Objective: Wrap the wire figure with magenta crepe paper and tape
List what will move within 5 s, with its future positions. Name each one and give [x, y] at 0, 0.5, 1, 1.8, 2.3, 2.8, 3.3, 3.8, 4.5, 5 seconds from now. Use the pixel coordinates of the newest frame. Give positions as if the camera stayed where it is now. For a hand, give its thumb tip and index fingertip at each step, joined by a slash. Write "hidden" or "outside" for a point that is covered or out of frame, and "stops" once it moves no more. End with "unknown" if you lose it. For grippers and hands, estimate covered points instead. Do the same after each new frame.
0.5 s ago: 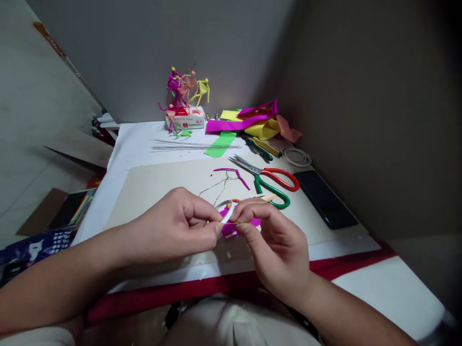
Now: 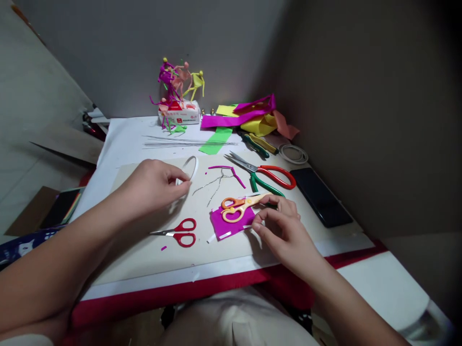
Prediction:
thin white tape roll: [187, 174] [181, 182] stops
light orange scissors: [241, 206] [241, 206] [241, 206] [241, 206] [241, 206] [241, 206] [237, 205] [261, 191] [274, 192] [274, 192]
magenta crepe paper rectangle: [232, 224] [232, 224] [234, 221] [233, 220] [233, 218] [233, 219] [228, 220] [233, 218] [240, 228] [239, 235]
left hand: [189, 185]/[189, 187] [188, 193]/[190, 195] [234, 245]/[240, 228] [248, 257]/[252, 228] [246, 256]/[252, 229] [246, 257]/[252, 229] [245, 258]/[250, 228] [244, 259]/[253, 229] [228, 225]/[234, 201] [223, 216]/[225, 201]
right hand: [256, 223]/[257, 227] [258, 221]/[257, 226] [257, 221]/[257, 224] [257, 223]/[260, 224] [257, 224]/[262, 223] [264, 219]/[268, 217] [253, 206]/[241, 199] [268, 197]/[258, 186] [248, 202]/[242, 207] [233, 217]/[235, 217]

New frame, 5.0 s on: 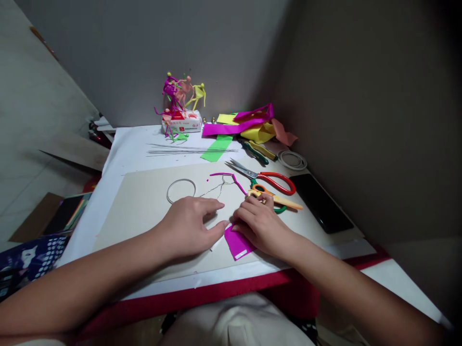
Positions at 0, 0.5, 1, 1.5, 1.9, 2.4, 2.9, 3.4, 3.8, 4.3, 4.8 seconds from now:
magenta crepe paper rectangle: [240, 241] [238, 238] [235, 242] [239, 254] [238, 255] [239, 232] [231, 233] [226, 235] [219, 245] [218, 246] [223, 235]
left hand: [225, 222]/[227, 207] [227, 220]/[226, 238] [217, 226]/[211, 242] [215, 235]/[204, 250] [215, 235]/[202, 250] [215, 217]/[212, 235] [209, 224]/[227, 223] [215, 227]/[220, 241] [215, 226]/[221, 240] [214, 228]/[222, 240] [214, 223]/[220, 232]
right hand: [235, 223]/[237, 223] [230, 214]/[238, 221] [230, 218]/[226, 220] [229, 226]/[226, 232] [232, 229]/[229, 235] [258, 208]/[268, 215] [237, 219]/[236, 208] [236, 222]/[230, 217] [236, 223]/[227, 225] [233, 223]/[227, 229] [243, 209]/[240, 213]

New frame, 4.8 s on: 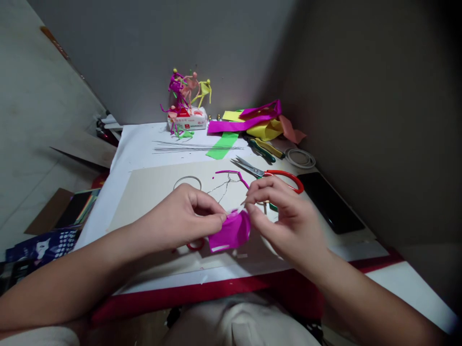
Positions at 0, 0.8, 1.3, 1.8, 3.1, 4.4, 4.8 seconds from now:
magenta crepe paper rectangle: [230, 233] [229, 229] [223, 247] [222, 252] [217, 227] [213, 212] [216, 247]
wire figure with magenta arms: [232, 181] [232, 181] [232, 181] [232, 181] [232, 181] [224, 185] [224, 211]
left hand: [221, 220]/[227, 229] [217, 215]/[229, 223] [226, 227]/[233, 234] [226, 230]/[233, 236] [213, 216]/[219, 219] [211, 200]/[216, 205] [211, 236]/[213, 244]
right hand: [251, 206]/[248, 211] [255, 207]/[262, 198] [242, 225]/[245, 220] [247, 229]/[239, 228] [278, 213]/[273, 216] [235, 203]/[228, 199] [248, 230]/[230, 232]

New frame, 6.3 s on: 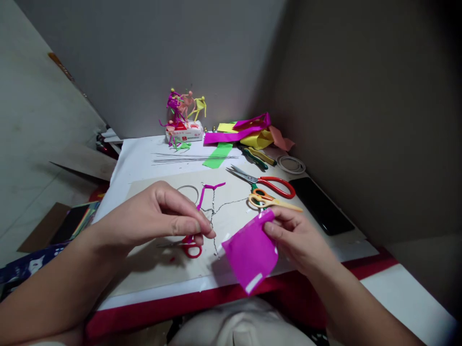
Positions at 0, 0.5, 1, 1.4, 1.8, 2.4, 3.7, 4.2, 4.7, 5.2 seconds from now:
magenta crepe paper rectangle: [250, 253] [225, 220] [227, 230] [230, 232] [238, 224] [253, 207] [243, 223] [236, 227] [230, 221] [232, 230]
wire figure with magenta arms: [209, 207] [213, 209] [207, 209] [209, 209] [212, 206] [225, 195] [214, 203] [212, 199] [210, 194] [218, 201]
left hand: [198, 229]/[209, 231] [183, 240]/[195, 245] [178, 237]/[189, 241] [176, 233]/[185, 236] [183, 236]/[193, 237] [212, 234]/[222, 181] [226, 222]/[235, 215] [219, 212]/[226, 207] [217, 209]/[214, 210] [226, 217]/[226, 222]
right hand: [260, 225]/[259, 223] [243, 211]/[236, 208] [247, 216]/[238, 215] [252, 218]/[243, 216] [258, 204]/[251, 216] [269, 196]/[263, 190] [258, 210]/[251, 216] [257, 214]/[250, 208] [249, 221]/[245, 208] [236, 219]/[229, 211]

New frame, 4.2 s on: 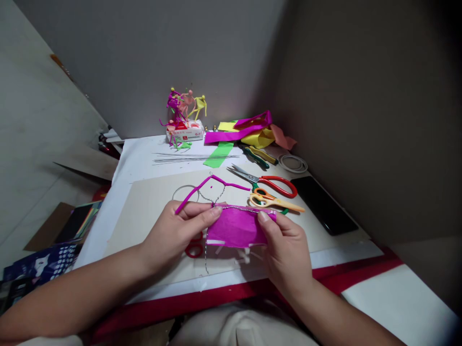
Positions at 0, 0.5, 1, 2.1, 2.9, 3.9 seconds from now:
magenta crepe paper rectangle: [238, 227] [231, 221] [233, 230] [235, 239] [236, 237] [232, 229]
wire figure with magenta arms: [213, 199] [210, 194] [218, 201] [224, 215] [216, 205] [216, 205]
left hand: [220, 212]/[227, 207] [218, 209]/[215, 210] [227, 217]/[227, 222] [231, 228]/[225, 239] [224, 218]/[220, 234] [223, 218]/[222, 219]
right hand: [258, 214]/[251, 208] [251, 221]/[247, 208] [237, 219]/[230, 211] [252, 245]/[227, 227] [251, 231]/[249, 221] [256, 219]/[248, 216]

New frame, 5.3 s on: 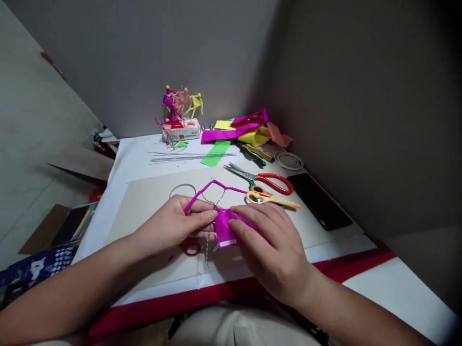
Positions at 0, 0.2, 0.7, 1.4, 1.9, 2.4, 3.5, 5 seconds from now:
magenta crepe paper rectangle: [229, 227] [234, 225] [235, 216] [242, 219] [245, 228] [247, 221] [228, 209] [226, 225]
wire figure with magenta arms: [214, 200] [218, 203] [220, 209] [222, 212] [223, 224] [217, 210] [216, 202] [212, 201]
left hand: [225, 219]/[219, 229] [224, 222]/[223, 231] [221, 225]/[227, 232] [224, 227]/[229, 236] [225, 237]/[229, 246] [224, 229]/[228, 237] [224, 221]/[226, 228] [221, 216]/[219, 219]
right hand: [243, 233]/[228, 225] [248, 224]/[235, 220] [241, 216]/[231, 210] [243, 215]/[233, 215] [235, 226]/[230, 228] [250, 191]/[239, 193] [242, 227]/[225, 217] [237, 223]/[228, 216]

